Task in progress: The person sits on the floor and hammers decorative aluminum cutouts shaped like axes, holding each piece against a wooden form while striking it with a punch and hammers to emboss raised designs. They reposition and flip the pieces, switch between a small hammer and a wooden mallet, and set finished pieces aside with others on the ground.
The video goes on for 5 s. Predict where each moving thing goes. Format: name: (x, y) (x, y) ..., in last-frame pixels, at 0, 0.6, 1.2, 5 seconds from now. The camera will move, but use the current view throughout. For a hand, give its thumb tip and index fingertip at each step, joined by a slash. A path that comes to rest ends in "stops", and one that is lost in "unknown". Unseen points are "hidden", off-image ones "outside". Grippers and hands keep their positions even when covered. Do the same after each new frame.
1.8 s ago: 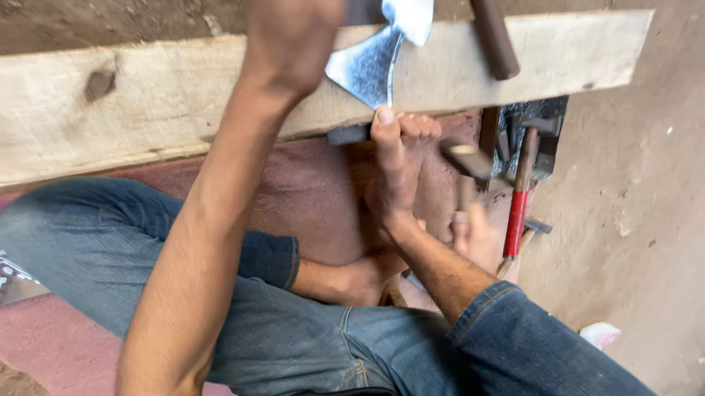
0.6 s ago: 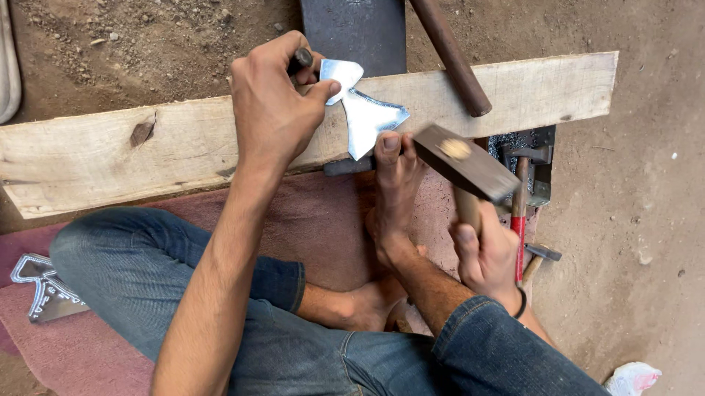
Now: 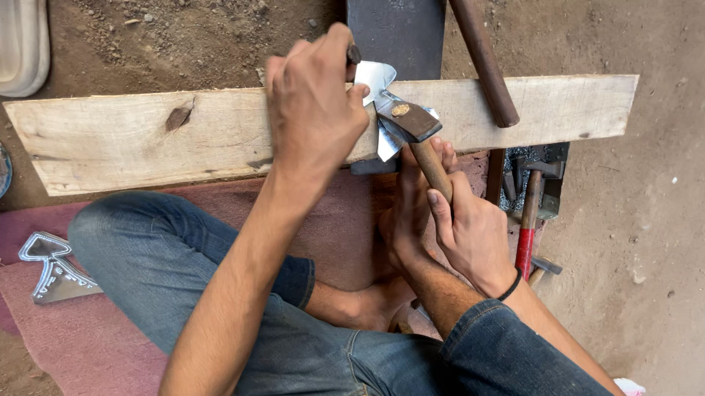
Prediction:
axe-shaped aluminum cutout: (384, 110) (398, 126) stops
wooden-handled steel hammer: (427, 160) (429, 165) (492, 140) hidden
steel punch: (351, 56) (399, 81) (401, 81) hidden
left hand: (357, 82)/(345, 52) (405, 99)/(412, 85) (392, 91)/(401, 79) unknown
right hand: (434, 192)/(446, 190) (432, 197)/(440, 197) (505, 213)/(489, 223) (420, 154)/(431, 142)

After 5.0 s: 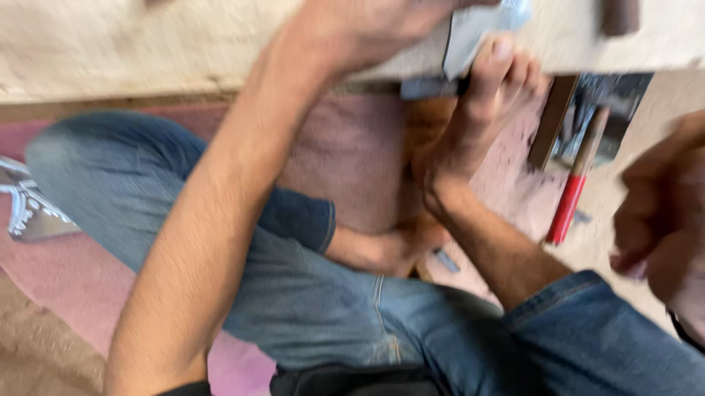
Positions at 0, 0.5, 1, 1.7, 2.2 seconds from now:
wooden-handled steel hammer: hidden (661, 55) (648, 63) (646, 83) (640, 86)
steel punch: hidden (488, 2) hidden hidden outside
right hand: (474, 74)/(500, 54) (481, 82)/(503, 64) (616, 124)/(573, 149) (621, 159)/(583, 183) (619, 163)/(583, 184)

